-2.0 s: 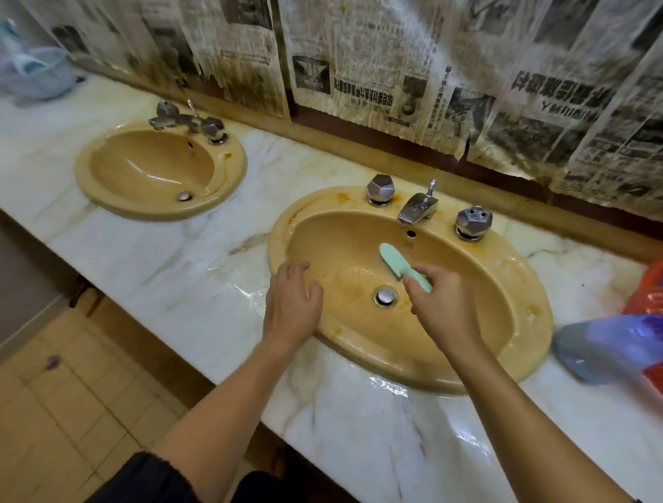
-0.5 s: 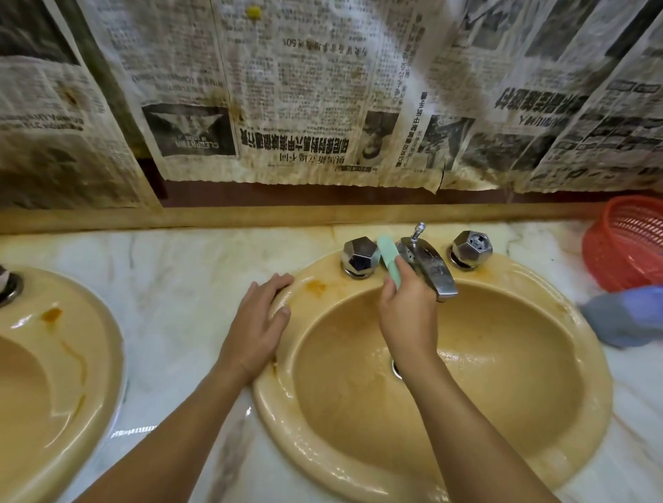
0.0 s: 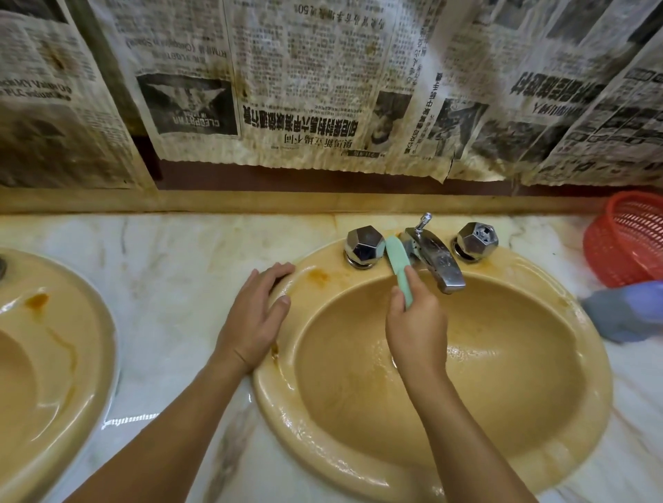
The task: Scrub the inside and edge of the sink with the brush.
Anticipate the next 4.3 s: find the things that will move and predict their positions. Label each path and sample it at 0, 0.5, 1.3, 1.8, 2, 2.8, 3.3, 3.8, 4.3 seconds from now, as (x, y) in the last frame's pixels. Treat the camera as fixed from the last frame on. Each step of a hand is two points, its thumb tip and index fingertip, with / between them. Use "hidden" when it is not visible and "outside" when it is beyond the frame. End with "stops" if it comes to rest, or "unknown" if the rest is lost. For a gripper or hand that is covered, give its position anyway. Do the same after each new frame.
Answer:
mint green scrub brush: (400, 267) (399, 258) (389, 274) (384, 281) (383, 303) (339, 263) (343, 267) (376, 235) (384, 221)
right hand: (399, 287)/(408, 262) (404, 271)/(397, 259) (390, 282)/(380, 268) (387, 301)/(382, 284) (392, 321)/(392, 296) (338, 280)/(349, 254) (348, 282)/(353, 254) (391, 246)/(381, 234) (399, 220)/(387, 218)

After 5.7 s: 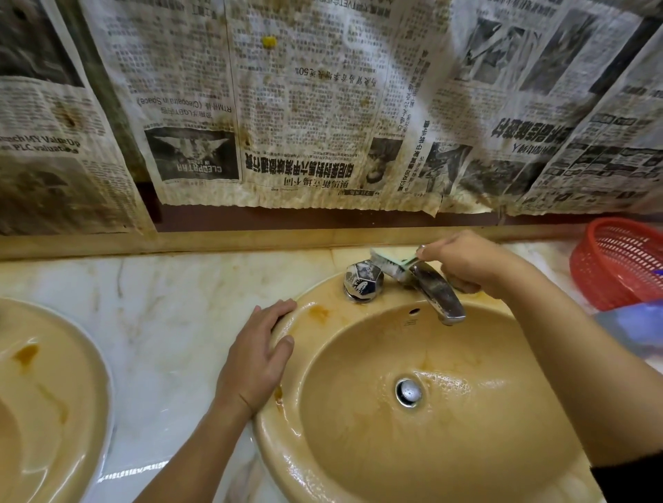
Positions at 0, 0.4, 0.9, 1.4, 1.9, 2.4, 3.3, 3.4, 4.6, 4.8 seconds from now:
mint green scrub brush: (399, 265) (395, 278) (379, 316) (383, 305) (388, 320) (392, 296) (385, 258) (384, 260) (377, 320) (364, 325)
left hand: (288, 337)/(296, 305) (288, 336)/(298, 304) (289, 335)/(299, 304) (287, 333)/(298, 303) (288, 333)/(298, 302) (289, 331)/(300, 302) (289, 330)/(292, 298) (289, 329)/(291, 298) (270, 363)/(277, 327) (255, 380)/(268, 340)
right hand: (421, 251)/(418, 262) (420, 284)/(408, 295) (383, 340)/(380, 324) (396, 327)/(393, 310) (399, 340)/(399, 321) (403, 305)/(386, 311) (394, 257)/(384, 254) (392, 259)/(381, 254) (388, 333)/(383, 344) (377, 342)/(365, 353)

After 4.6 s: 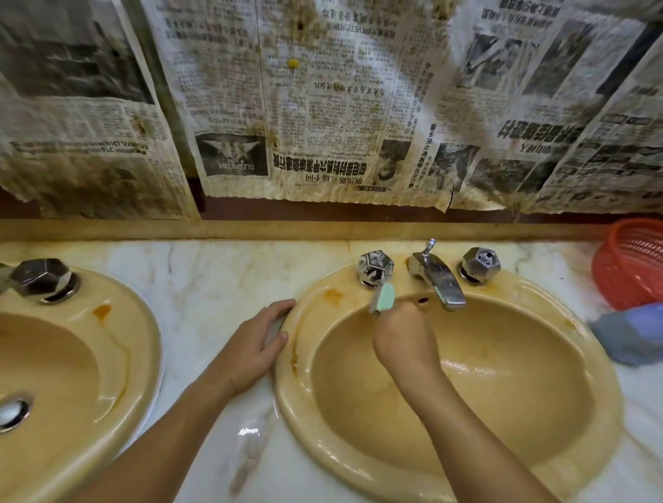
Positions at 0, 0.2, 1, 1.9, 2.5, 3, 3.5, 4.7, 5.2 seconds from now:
mint green scrub brush: (383, 302) (371, 305) (349, 313) (325, 291) (347, 293) (352, 297) (339, 286) (345, 304) (336, 314)
left hand: (287, 330)/(295, 303) (275, 343)/(288, 313) (361, 301)/(347, 305) (321, 294)/(325, 284) (337, 295)/(338, 295) (346, 300)/(343, 301) (337, 294)/(337, 294) (336, 310)/(335, 309) (328, 320)/(326, 320)
right hand: (392, 314)/(387, 323) (381, 320)/(371, 330) (346, 338)/(370, 309) (343, 397)/(376, 371) (347, 400)/(374, 381) (347, 402)/(368, 384) (349, 404)/(367, 387) (351, 406)/(362, 393) (352, 408)/(361, 395)

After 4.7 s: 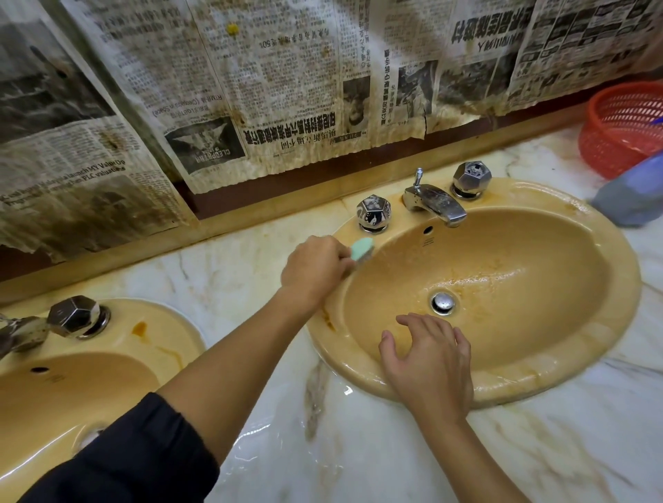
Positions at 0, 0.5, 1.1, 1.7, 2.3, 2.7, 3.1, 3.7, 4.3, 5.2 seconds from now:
mint green scrub brush: (356, 252) (351, 263) (323, 256) (330, 268) (331, 286) (329, 291) (310, 304) (322, 329) (324, 323) (310, 316)
left hand: (350, 260)/(348, 260) (345, 271)/(343, 271) (324, 263)/(322, 266) (328, 276)/(326, 284) (326, 298)/(326, 301) (323, 300)/(318, 307) (310, 314)/(305, 319) (314, 335)/(314, 328) (317, 329)/(315, 324) (310, 323)/(306, 313)
right hand: (390, 336)/(397, 325) (390, 337)/(396, 327) (390, 337)/(395, 329) (392, 338)/(394, 332) (389, 342)/(388, 337) (388, 343)/(385, 338) stops

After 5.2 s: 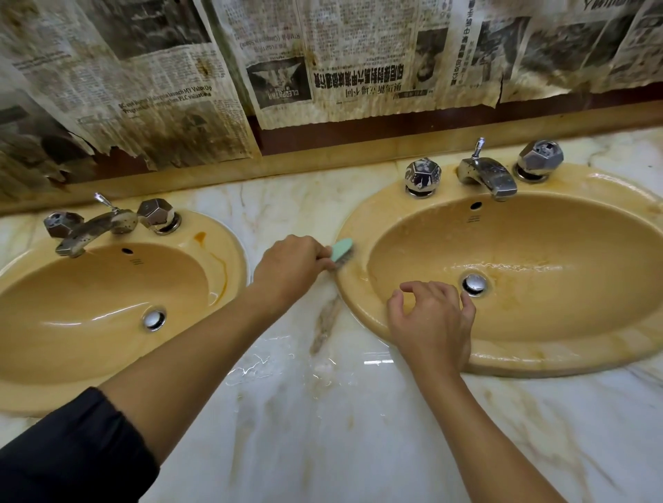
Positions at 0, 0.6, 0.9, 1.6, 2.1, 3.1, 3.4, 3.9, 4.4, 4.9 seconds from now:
mint green scrub brush: (337, 253) (355, 285) (362, 285) (365, 310) (377, 291) (394, 328) (413, 336) (433, 320) (454, 353) (457, 318)
left hand: (335, 258)/(334, 251) (349, 283)/(350, 277) (353, 286)/(351, 285) (353, 308)/(346, 312) (372, 296)/(361, 296) (392, 327)/(376, 328) (408, 334)/(392, 342) (434, 325)/(412, 330) (442, 356)/(428, 360) (453, 317)/(438, 322)
right hand: (400, 295)/(401, 294) (418, 294)/(415, 285) (423, 295)/(421, 282) (414, 345)/(428, 317) (434, 380)/(513, 391) (523, 404)/(569, 397) (523, 409)/(583, 390) stops

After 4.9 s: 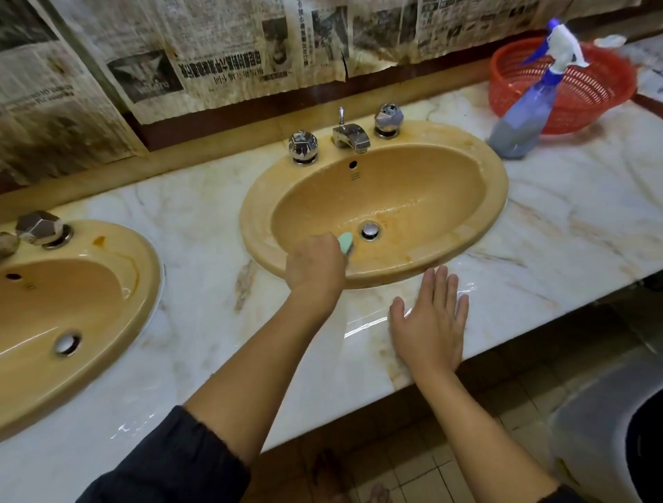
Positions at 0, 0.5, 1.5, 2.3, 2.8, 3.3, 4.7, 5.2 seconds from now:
mint green scrub brush: (343, 246) (357, 265) (395, 251) (423, 253) (416, 234) (462, 241) (476, 206) (508, 204)
left hand: (339, 244)/(332, 254) (351, 269)/(344, 278) (391, 258)/(383, 263) (413, 257)/(407, 260) (407, 243)/(401, 245) (463, 247)/(451, 248) (477, 214)/(473, 219) (512, 211)/(500, 207)
right hand: (403, 299)/(438, 270) (437, 283)/(453, 262) (461, 274)/(484, 243) (462, 275)/(484, 242) (463, 274)/(479, 242) (517, 220)/(519, 195) (523, 218)/(519, 196) (525, 216)/(520, 195)

